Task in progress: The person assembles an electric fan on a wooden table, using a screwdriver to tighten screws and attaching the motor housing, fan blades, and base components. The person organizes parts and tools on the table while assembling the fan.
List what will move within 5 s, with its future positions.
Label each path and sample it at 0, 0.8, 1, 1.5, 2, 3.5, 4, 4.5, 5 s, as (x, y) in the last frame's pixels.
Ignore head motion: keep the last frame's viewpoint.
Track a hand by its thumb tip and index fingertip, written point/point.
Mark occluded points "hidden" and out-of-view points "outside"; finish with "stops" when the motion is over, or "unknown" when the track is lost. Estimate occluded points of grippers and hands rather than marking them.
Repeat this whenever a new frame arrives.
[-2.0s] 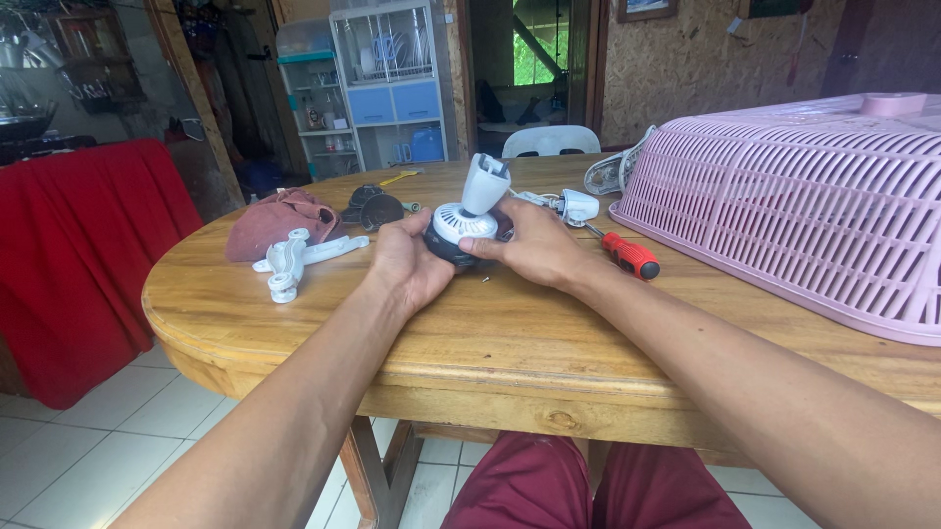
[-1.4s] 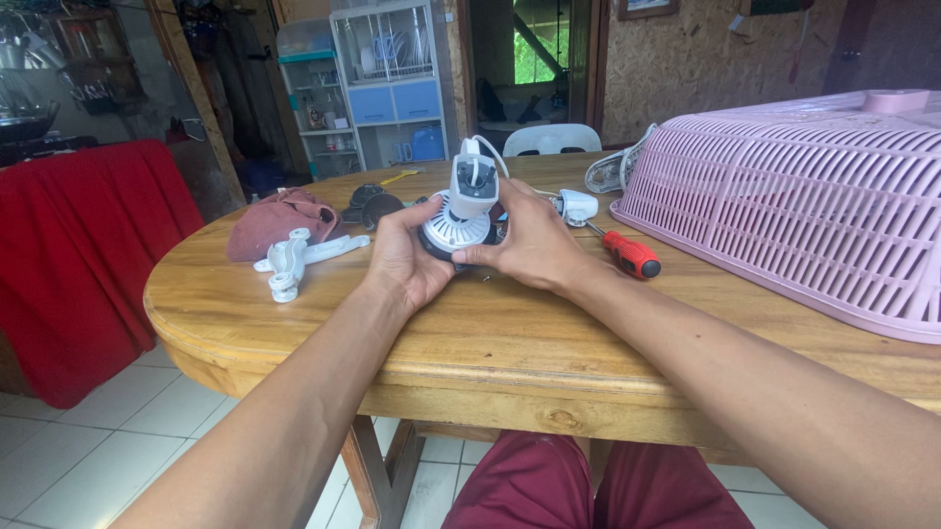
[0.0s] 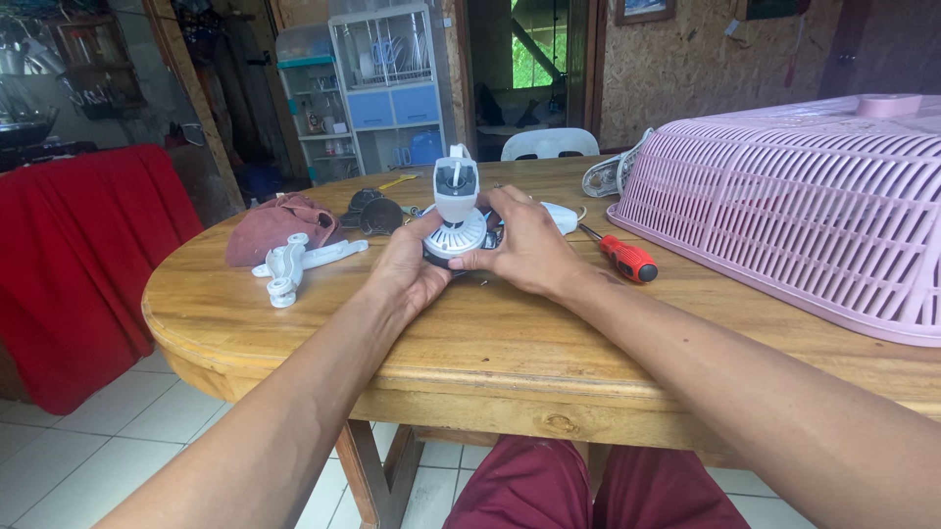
white and black fan motor housing: (457, 223) (468, 222) (471, 221) (456, 215) (466, 216) (459, 215) (434, 208) (418, 200) (419, 200)
red-handled screwdriver: (619, 254) (619, 254) (619, 254) (619, 254) (619, 254) (619, 254) (562, 254) (508, 255) (496, 255)
left hand: (437, 207)/(457, 198) (451, 203)/(471, 198) (451, 206)/(466, 220) (435, 208)/(447, 209) (445, 204)/(449, 207) (441, 208)/(454, 211) (420, 204)/(396, 215) (402, 200)/(388, 202) (402, 199)/(375, 210)
right hand: (453, 269)/(475, 201) (481, 228)/(477, 231) (484, 225)/(483, 227) (498, 282)/(500, 272) (478, 244)/(485, 236) (509, 226)/(509, 218) (595, 237)/(605, 231) (507, 264)/(511, 250) (496, 271)/(494, 244)

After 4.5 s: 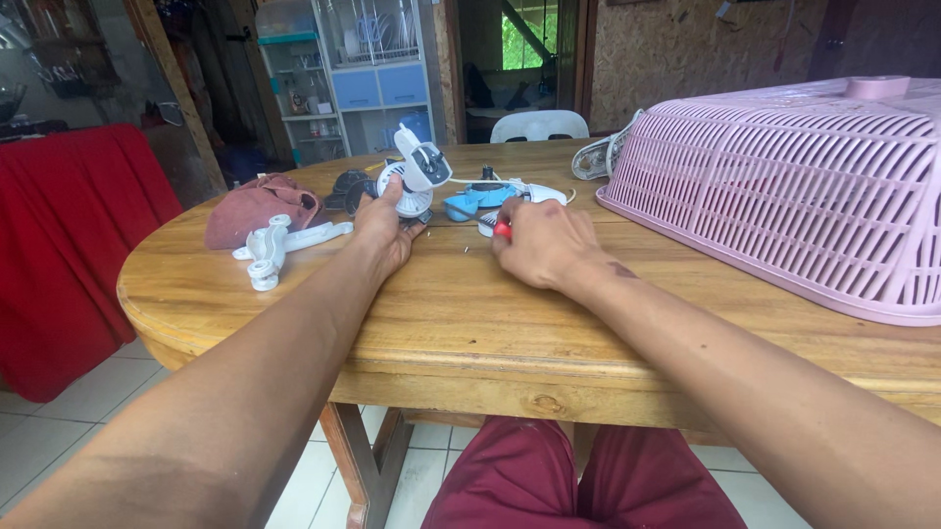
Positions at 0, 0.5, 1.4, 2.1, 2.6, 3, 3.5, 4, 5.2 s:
white and black fan motor housing: (412, 178) (414, 178) (409, 180) (412, 178) (416, 181) (424, 188) stops
left hand: (395, 177)/(382, 179) (396, 176)/(369, 188) (393, 177)/(363, 193) (395, 176)/(365, 189) (400, 175)/(371, 183) (410, 178)/(380, 175) (413, 177)/(398, 169) (420, 180)/(408, 173) (422, 177)/(408, 176)
right hand: (503, 242)/(507, 228) (491, 249)/(490, 222) (488, 238)/(491, 215) (490, 235)/(499, 212) (492, 237)/(497, 213) (484, 233)/(507, 230) (484, 236)/(515, 223) (484, 236)/(514, 227) (494, 232)/(518, 214)

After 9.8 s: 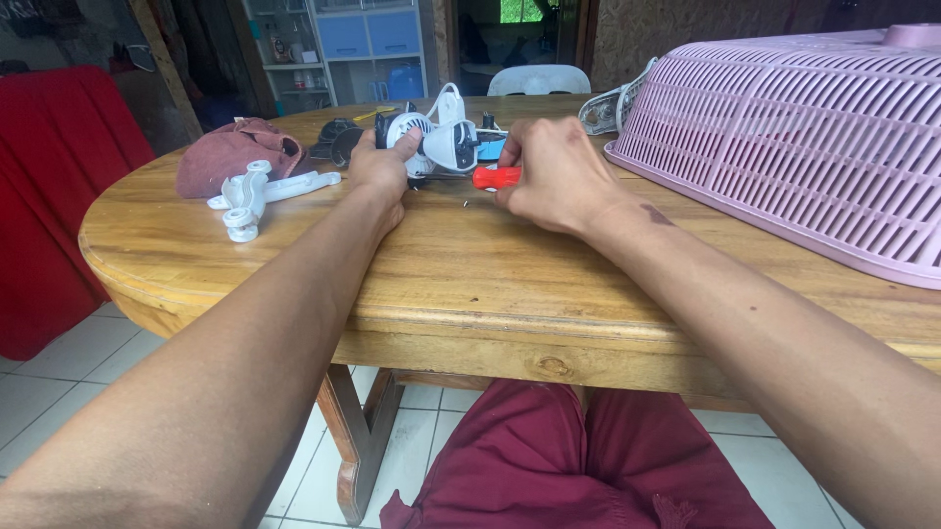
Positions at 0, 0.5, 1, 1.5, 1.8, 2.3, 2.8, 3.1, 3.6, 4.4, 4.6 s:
left hand: (415, 129)/(401, 129) (414, 130)/(401, 129) (415, 129)/(401, 126) (414, 128)/(399, 126) (414, 127)/(398, 126) (416, 131)/(397, 127) (416, 130)/(397, 127) (412, 129)/(397, 128) (415, 131)/(401, 126) (416, 126)/(361, 127) (417, 127)/(353, 129)

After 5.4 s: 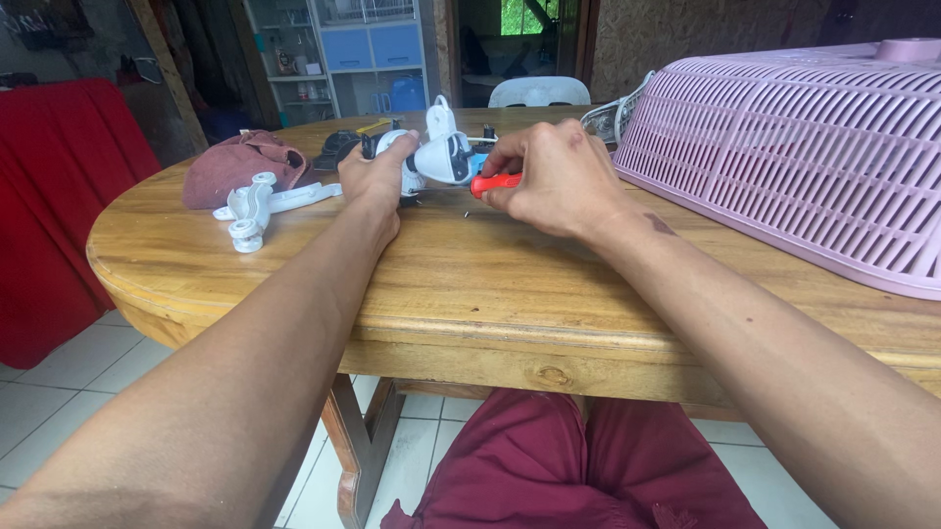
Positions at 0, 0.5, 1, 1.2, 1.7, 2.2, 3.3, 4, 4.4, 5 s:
red-handled screwdriver: (494, 184) (495, 177) (489, 189) (489, 197) (490, 195) (491, 196) (483, 203) (491, 195) stops
right hand: (490, 200)/(492, 178) (498, 201)/(495, 168) (491, 203)/(498, 192) (481, 201)/(502, 210) (485, 214)/(509, 207) (477, 212)/(511, 198) (472, 212)/(502, 209) (481, 210)/(505, 196) (488, 219)/(506, 194) (492, 223)/(511, 193)

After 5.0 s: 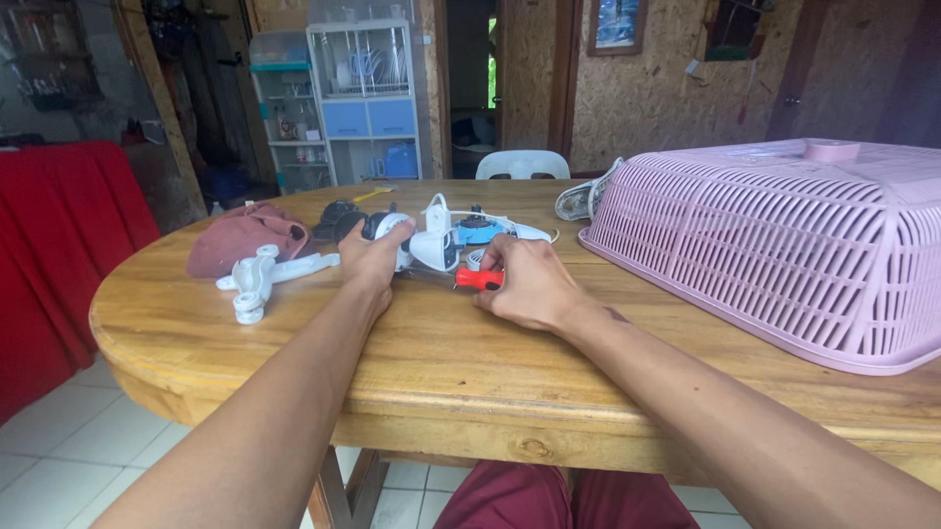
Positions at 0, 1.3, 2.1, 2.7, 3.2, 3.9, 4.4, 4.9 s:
right hand: (476, 300)/(493, 272) (472, 300)/(496, 282) (464, 287)/(493, 286) (473, 288)/(495, 281) (476, 288)/(495, 268) (463, 283)/(487, 275) (462, 294)/(488, 281) (474, 287)/(486, 262)

